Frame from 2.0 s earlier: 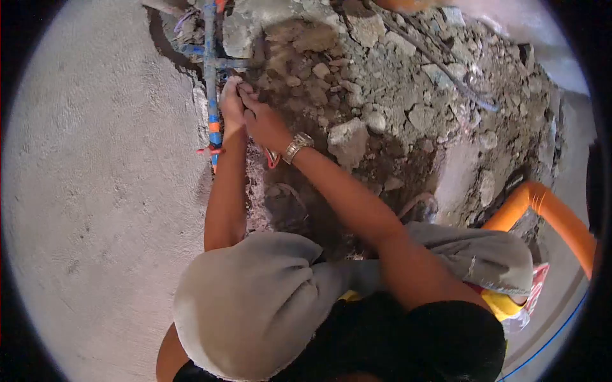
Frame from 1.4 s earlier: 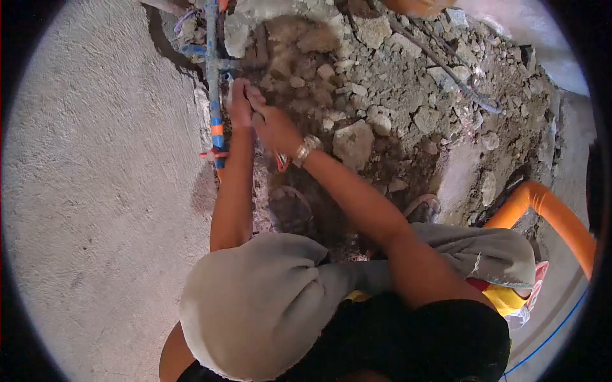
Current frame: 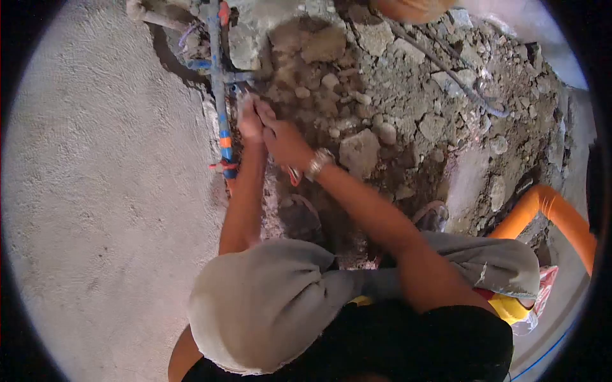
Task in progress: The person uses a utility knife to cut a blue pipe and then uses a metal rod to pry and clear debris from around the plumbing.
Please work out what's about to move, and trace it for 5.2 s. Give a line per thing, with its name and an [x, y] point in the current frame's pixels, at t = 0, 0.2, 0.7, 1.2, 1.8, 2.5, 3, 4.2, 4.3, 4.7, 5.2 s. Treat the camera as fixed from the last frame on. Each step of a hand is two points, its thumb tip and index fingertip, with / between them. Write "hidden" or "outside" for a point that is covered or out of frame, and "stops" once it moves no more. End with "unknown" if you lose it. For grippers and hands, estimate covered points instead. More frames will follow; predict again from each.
red and silver utility knife: [289, 169] [284, 161] [286, 159] [293, 160] [285, 152] [302, 160] [299, 163] [281, 160] [281, 169] [275, 158] [278, 160]
left hand: [243, 94]/[253, 96] [246, 91]/[255, 94] [245, 89]/[253, 94] [249, 90]/[258, 91] [248, 87]/[258, 90] [247, 88]/[260, 91] [252, 93]/[263, 95] [249, 97]/[259, 99] [244, 100]/[256, 101] [241, 102]/[249, 99] [249, 106]/[261, 102]
right hand: [265, 128]/[259, 106] [265, 126]/[258, 105] [268, 122]/[260, 101] [270, 123]/[262, 104] [263, 113]/[254, 93] [273, 115]/[265, 94] [274, 122]/[264, 104] [257, 127]/[252, 103] [259, 135]/[254, 111] [246, 134]/[250, 120] [248, 131]/[247, 113]

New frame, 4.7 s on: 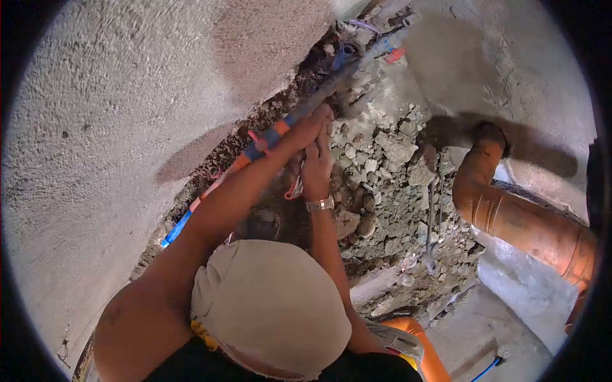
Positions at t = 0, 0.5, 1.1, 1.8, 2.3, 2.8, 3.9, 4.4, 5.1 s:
red and silver utility knife: [298, 180] [297, 182] [306, 190] [309, 182] [310, 187] [311, 188] [305, 179] [306, 180] [303, 185]
right hand: [309, 146]/[312, 133] [310, 144]/[318, 128] [317, 152]/[320, 135] [321, 143]/[328, 123] [321, 143]/[315, 133] [323, 149]/[314, 144] [314, 143]/[320, 126] [316, 141]/[324, 125] [314, 144]/[315, 130]

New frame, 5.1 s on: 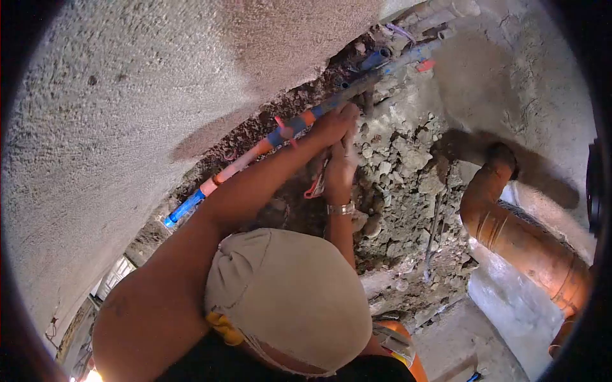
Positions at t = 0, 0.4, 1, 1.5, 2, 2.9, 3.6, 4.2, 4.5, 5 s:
red and silver utility knife: [319, 179] [322, 176] [331, 181] [325, 180] [327, 167] [323, 174] [327, 168] [333, 172] stops
left hand: [351, 112]/[351, 115] [357, 103]/[356, 103] [358, 108]/[359, 115] [356, 112]/[354, 106] [357, 111]/[358, 103] [363, 103]/[362, 111] [361, 105]/[365, 114] [364, 104]/[366, 115] [358, 108]/[361, 118] [355, 103]/[356, 108]
right hand: [338, 139]/[340, 126] [344, 133]/[357, 114] [352, 136]/[357, 117] [343, 128]/[346, 115] [337, 135]/[342, 122] [342, 146]/[344, 146] [339, 136]/[347, 119] [351, 136]/[358, 115] [347, 142]/[356, 122] [348, 137]/[356, 117]

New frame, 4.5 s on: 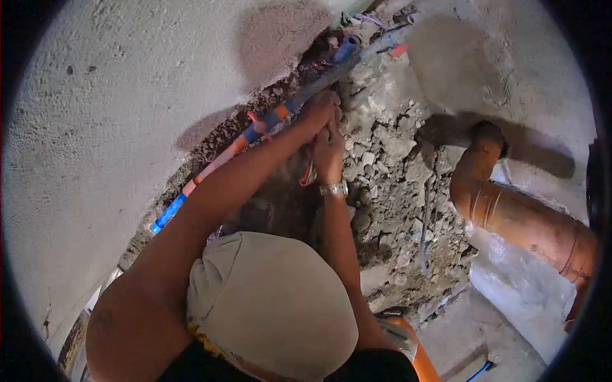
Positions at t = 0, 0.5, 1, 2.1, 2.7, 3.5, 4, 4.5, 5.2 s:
left hand: [333, 99]/[337, 108] [330, 95]/[332, 101] [336, 100]/[336, 104] [333, 95]/[332, 97] stops
right hand: [325, 133]/[332, 113] [324, 128]/[331, 107] [325, 129]/[321, 118] [322, 123]/[326, 108] [325, 123]/[328, 104] [317, 128]/[321, 115] [326, 121]/[333, 98] [321, 132]/[322, 117] [327, 122]/[332, 103]

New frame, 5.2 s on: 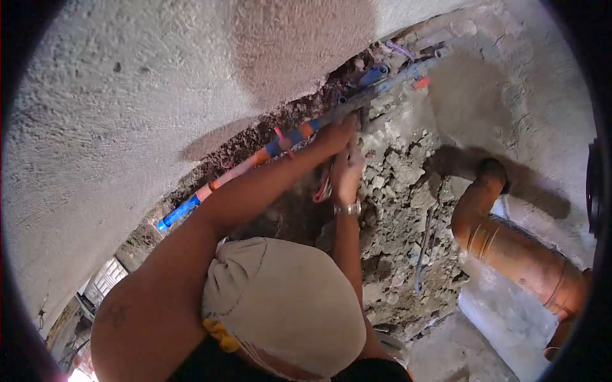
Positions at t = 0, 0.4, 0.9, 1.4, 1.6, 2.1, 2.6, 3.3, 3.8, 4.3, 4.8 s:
left hand: [354, 119]/[353, 121] [353, 125]/[352, 119] [355, 121]/[352, 116] [355, 123]/[351, 117] [351, 127]/[347, 126] [353, 130]/[354, 119] [350, 125]/[351, 121] [347, 139]/[345, 132] [346, 127]/[345, 117] [354, 122]/[353, 126] [348, 124]/[343, 126]
right hand: [347, 146]/[354, 127] [344, 140]/[347, 124] [344, 140]/[353, 121] [345, 151]/[350, 134] [343, 147]/[349, 128] [346, 143]/[354, 125] [347, 149]/[355, 131] [344, 148]/[355, 126] [340, 143]/[346, 127] [344, 154]/[348, 136] [339, 148]/[343, 133]

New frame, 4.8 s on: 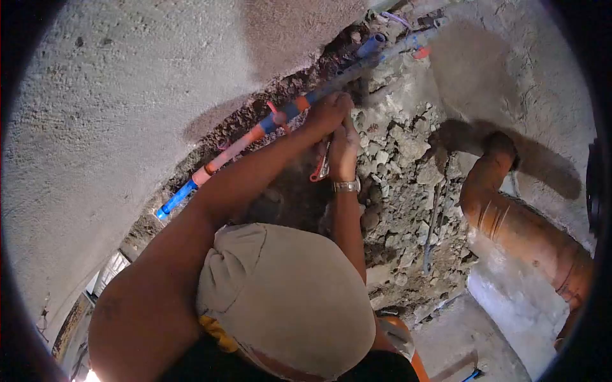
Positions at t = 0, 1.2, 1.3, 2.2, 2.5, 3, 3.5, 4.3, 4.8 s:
red and silver utility knife: [322, 161] [321, 164] [320, 162] [321, 162] [327, 152] [327, 155] [320, 155] [317, 145] [310, 140]
left hand: [347, 96]/[342, 100] [346, 100]/[345, 105] [345, 98]/[346, 104] [350, 97]/[353, 105] [353, 95]/[350, 98] [353, 94]/[355, 101] [329, 117]/[332, 108] [391, 40]/[389, 30] [391, 44]/[388, 32]
right hand: [338, 121]/[341, 106] [329, 122]/[333, 115] [338, 116]/[335, 107] [340, 116]/[340, 105] [341, 106]/[346, 94] [344, 109]/[345, 99] [339, 115]/[335, 111] [334, 109]/[336, 102] [332, 102]/[338, 93]

